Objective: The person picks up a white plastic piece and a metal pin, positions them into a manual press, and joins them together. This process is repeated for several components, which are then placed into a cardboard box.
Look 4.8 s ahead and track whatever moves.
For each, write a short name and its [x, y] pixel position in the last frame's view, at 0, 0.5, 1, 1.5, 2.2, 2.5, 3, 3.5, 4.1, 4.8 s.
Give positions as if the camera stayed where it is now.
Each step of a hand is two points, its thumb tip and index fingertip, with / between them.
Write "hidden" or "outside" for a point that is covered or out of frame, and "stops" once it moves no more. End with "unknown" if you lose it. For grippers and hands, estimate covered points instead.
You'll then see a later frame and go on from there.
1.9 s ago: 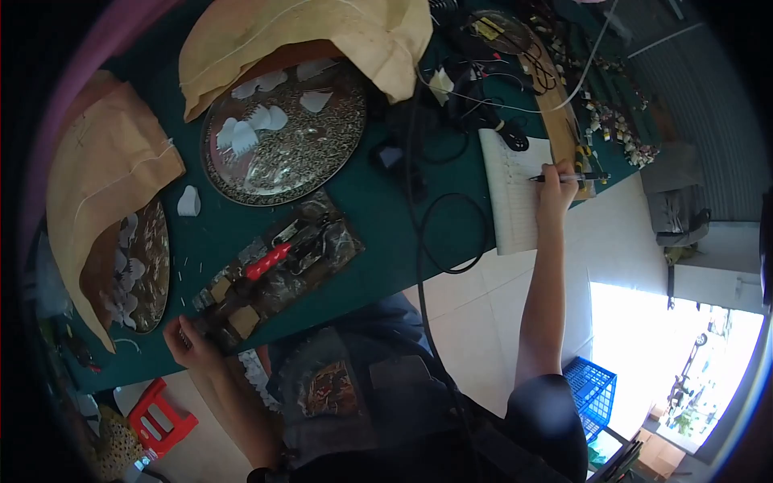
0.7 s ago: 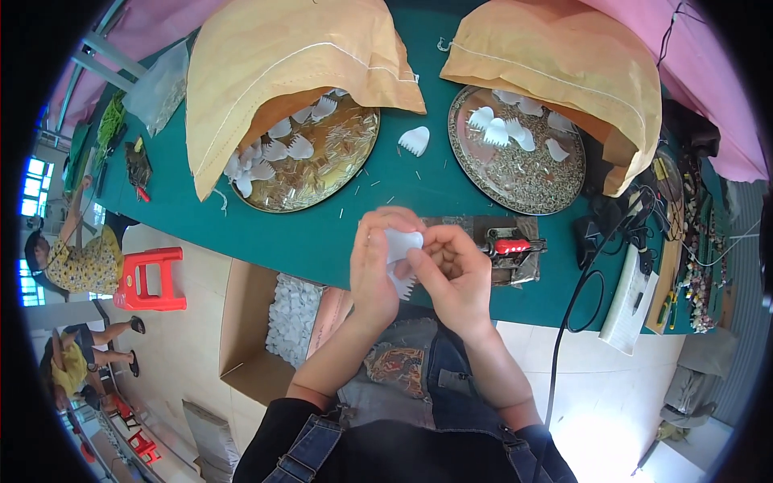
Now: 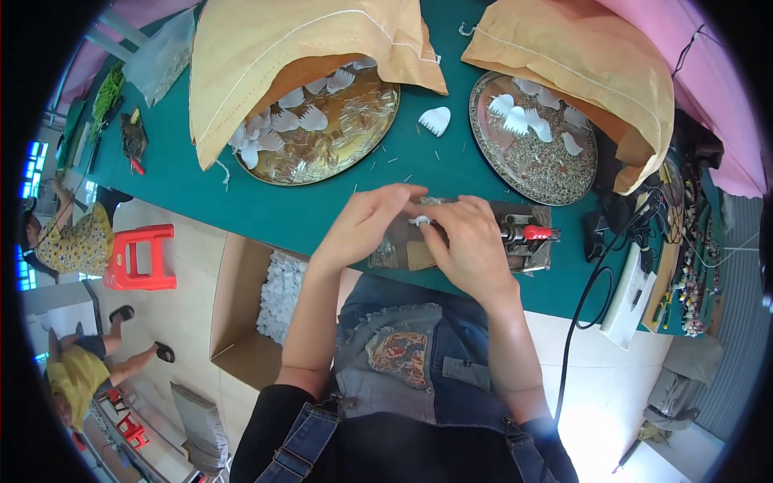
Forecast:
white toothed plastic clip half: [420, 220] [423, 221] [423, 221] [425, 222] [423, 219] [423, 216] [431, 223] [432, 222] [454, 219] [452, 217]
white toothed plastic clip half: hidden hidden [383, 250] [421, 239] [430, 234] [424, 231] [428, 236] [434, 235] [451, 231] [449, 230]
manual press with red handle: [473, 238] [473, 238] [473, 238] [473, 238] [473, 238] [473, 238] [473, 238] [476, 236] [501, 232] [500, 233]
left hand: [400, 188]/[415, 209] [395, 178]/[423, 177] [389, 181]/[420, 181] [417, 232]/[427, 221] [420, 241]/[423, 218] [423, 238]/[424, 213] [433, 242]/[431, 222] [433, 239]/[428, 221] [450, 238]/[450, 222] [446, 238]/[448, 220]
right hand: [425, 228]/[426, 216] [361, 274]/[376, 260] [385, 260]/[396, 259] [429, 259]/[436, 244] [431, 245]/[440, 244] [437, 239]/[434, 228] [439, 241]/[435, 233] [639, 211]/[648, 202] [543, 181]/[551, 173] [543, 163]/[547, 167]

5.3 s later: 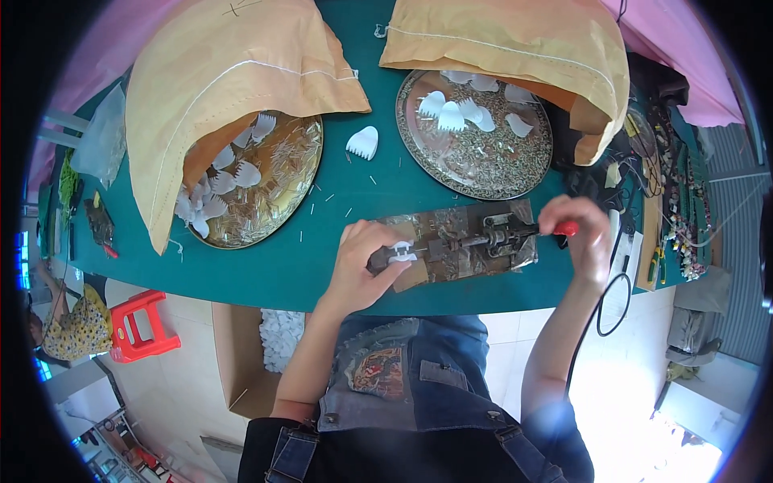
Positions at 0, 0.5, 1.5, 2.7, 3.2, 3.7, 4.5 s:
small metal spring: hidden hidden [489, 160] [401, 247] stops
right hand: [588, 233]/[551, 215] [582, 214]/[596, 194] [490, 169]/[498, 159] [409, 250]/[408, 244] [415, 251]/[414, 244] [412, 255]/[412, 249] [411, 260]/[410, 255]

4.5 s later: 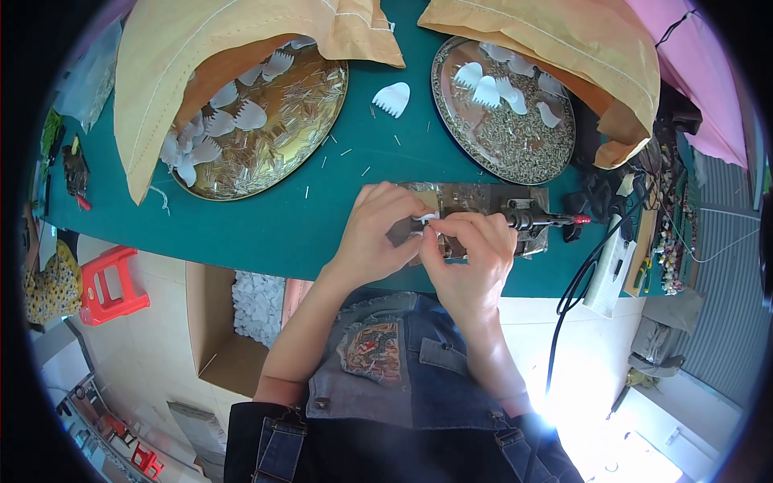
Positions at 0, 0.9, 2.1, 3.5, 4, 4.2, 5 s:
white toothed plastic clip half: [422, 232] [429, 235] [432, 263] [437, 272] [439, 261] [438, 262] [541, 235]
left hand: [424, 236]/[421, 217] [424, 238]/[424, 217] [400, 242]/[423, 213] [414, 235]/[425, 211] stops
right hand: [431, 233]/[434, 228] [448, 244]/[446, 232] [448, 287]/[444, 280] [428, 253]/[430, 239] [422, 238]/[432, 236] [424, 240]/[433, 242] [548, 197]/[542, 194]

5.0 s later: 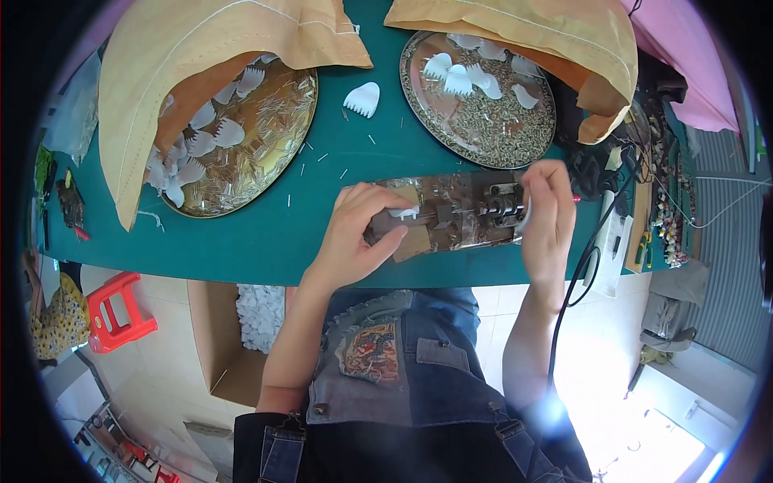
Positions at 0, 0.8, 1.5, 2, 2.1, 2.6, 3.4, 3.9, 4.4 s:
white toothed plastic clip half: [525, 217] [403, 232] [396, 228] [403, 224] [402, 225] [403, 225] [405, 225] [403, 227] [409, 225]
small metal spring: hidden hidden hidden hidden hidden [498, 135] [412, 206] [400, 218] [409, 217]
right hand: [527, 178]/[522, 175] [417, 241]/[409, 229] [419, 236]/[405, 225] [491, 154]/[494, 136] [482, 152]/[478, 136] [494, 136]/[498, 135] [424, 205]/[418, 200] [414, 221]/[409, 218] [420, 217]/[417, 213]

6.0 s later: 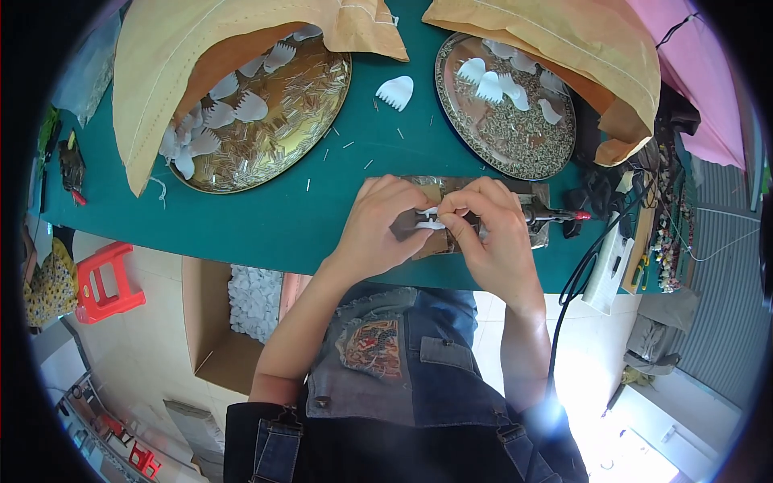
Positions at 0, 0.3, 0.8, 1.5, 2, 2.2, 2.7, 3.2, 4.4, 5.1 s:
right hand: [448, 215]/[447, 215] [444, 220]/[443, 218] [440, 220]/[442, 216] [433, 229]/[438, 220] [433, 241]/[430, 218] [438, 242]/[433, 223] [458, 234]/[456, 218] [458, 222]/[460, 207] [439, 229]/[437, 221] [444, 221]/[450, 219]

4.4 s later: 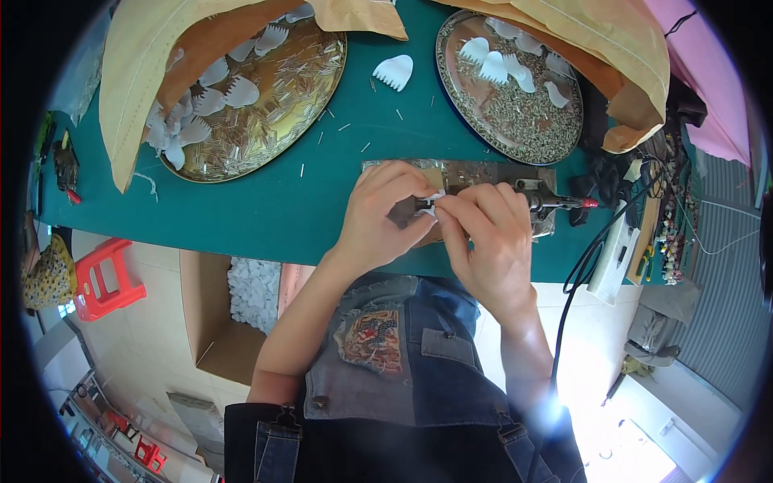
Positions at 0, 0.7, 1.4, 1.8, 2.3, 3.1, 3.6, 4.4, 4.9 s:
thin metal pin: hidden hidden hidden hidden [464, 214] [442, 211] [441, 215] [434, 212] [431, 209]
right hand: [441, 215]/[439, 207] [447, 207]/[452, 205] [511, 120]/[514, 117] [510, 124]/[509, 120] [476, 192]/[479, 187] [441, 216]/[447, 215] [431, 220]/[442, 223] stops

